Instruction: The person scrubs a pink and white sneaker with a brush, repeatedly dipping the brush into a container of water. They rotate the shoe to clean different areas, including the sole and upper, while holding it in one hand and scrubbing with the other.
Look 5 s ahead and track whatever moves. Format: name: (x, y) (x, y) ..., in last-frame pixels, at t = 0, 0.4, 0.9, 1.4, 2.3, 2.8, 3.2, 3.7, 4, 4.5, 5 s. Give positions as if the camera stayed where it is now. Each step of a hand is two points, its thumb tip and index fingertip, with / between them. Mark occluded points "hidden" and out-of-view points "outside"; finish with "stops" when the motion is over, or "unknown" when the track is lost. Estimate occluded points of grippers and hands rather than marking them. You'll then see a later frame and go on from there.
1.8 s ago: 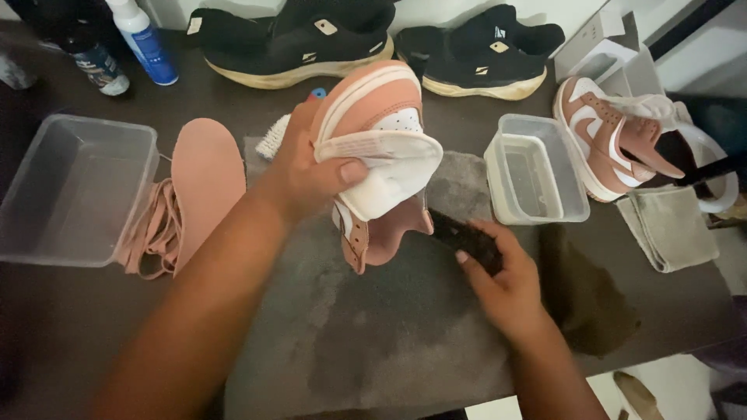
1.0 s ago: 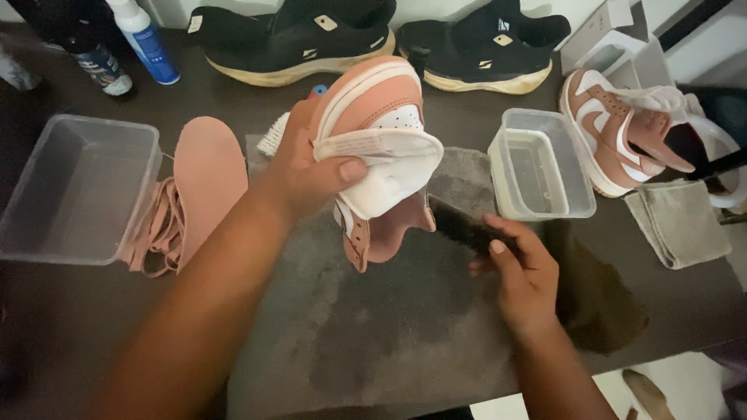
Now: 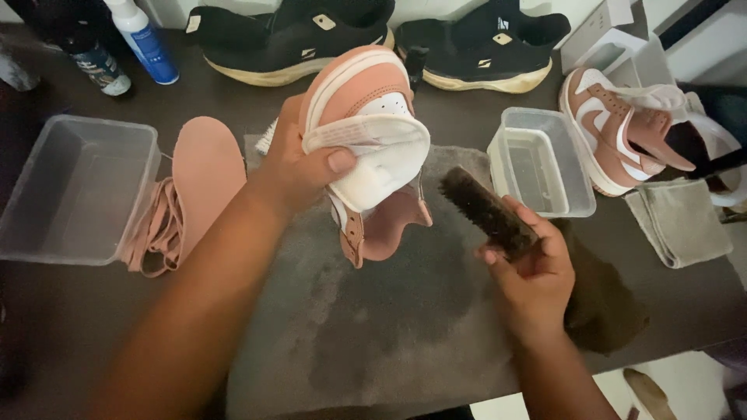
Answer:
pink and white sneaker: (365, 152) (366, 153) (367, 153) (370, 149) (370, 148) (365, 150) (393, 170) (391, 164) (394, 169) (391, 172) (389, 162)
wooden brush with dark bristles: (488, 212) (490, 236) (471, 249) (483, 248) (402, 245) (386, 262) (394, 290) (389, 276) (394, 278) (402, 285) (410, 286)
left hand: (360, 151)/(387, 108) (361, 155)/(387, 112) (361, 153)/(385, 111) (360, 143)/(382, 108) (358, 148)/(366, 137) (346, 157)/(371, 125) (375, 190)/(414, 92) (372, 180)/(411, 91) (374, 189)/(415, 93) (370, 190)/(423, 96) (371, 175)/(412, 100)
right hand: (488, 254)/(523, 214) (529, 246)/(533, 216) (493, 248)/(514, 222) (474, 270)/(494, 231) (418, 268)/(398, 248) (407, 292)/(390, 277) (396, 309)/(385, 282) (379, 292)/(366, 284) (387, 282)/(375, 288) (389, 293)/(371, 281) (427, 313)/(418, 291)

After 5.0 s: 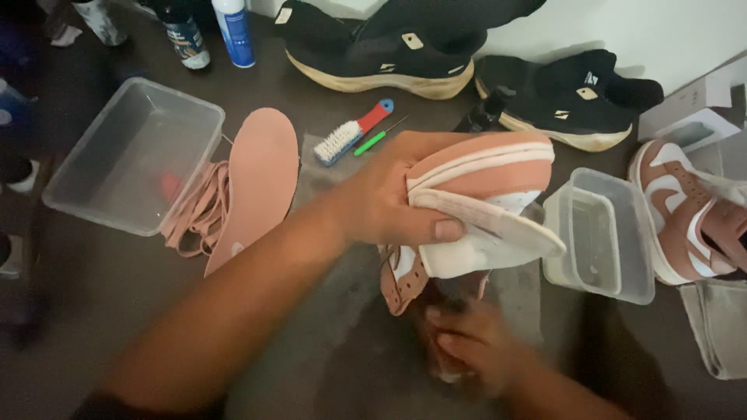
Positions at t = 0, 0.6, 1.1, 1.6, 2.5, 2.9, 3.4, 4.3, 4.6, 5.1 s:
pink and white sneaker: (474, 217) (469, 205) (462, 203) (453, 196) (448, 205) (457, 198) (458, 208) (461, 214) stops
wooden brush with dark bristles: (439, 330) (446, 323) (445, 336) (445, 339) (656, 259) (623, 248) (616, 251) (635, 248) (671, 249) (669, 249)
left hand: (456, 230)/(512, 156) (458, 218)/(493, 162) (449, 213)/(487, 161) (442, 201)/(457, 173) (433, 209)/(467, 161) (453, 205)/(488, 140) (453, 216)/(484, 150) (456, 224)/(484, 158) stops
right hand: (450, 364)/(447, 339) (452, 357)/(448, 327) (455, 358)/(447, 351) (457, 384)/(465, 352) (663, 273)/(676, 243) (625, 268)/(634, 234) (621, 271)/(625, 236) (640, 269)/(666, 231) (677, 269)/outside (669, 272)/outside

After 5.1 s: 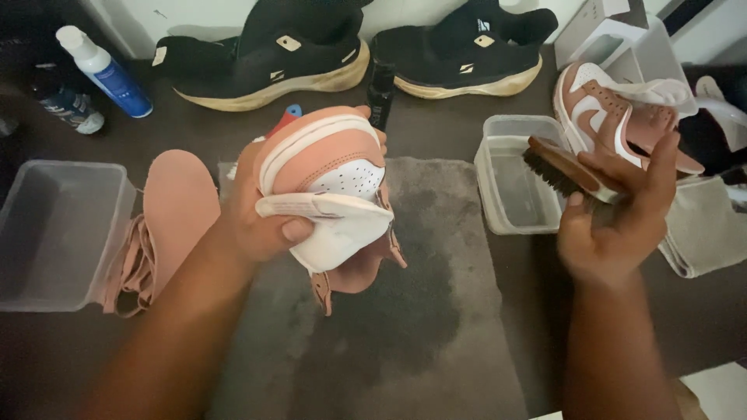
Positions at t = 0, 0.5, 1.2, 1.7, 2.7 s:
wooden brush with dark bristles: (571, 171) (573, 173) (564, 176) (458, 313) (372, 305)
left hand: (318, 217)/(349, 145) (317, 216)/(347, 147) (316, 214)/(348, 150) (315, 204)/(340, 147) (316, 215)/(338, 172)
right hand: (582, 194)/(672, 142) (582, 192)/(697, 154) (575, 198)/(595, 166) (502, 373)/(494, 327) (364, 341)/(354, 312)

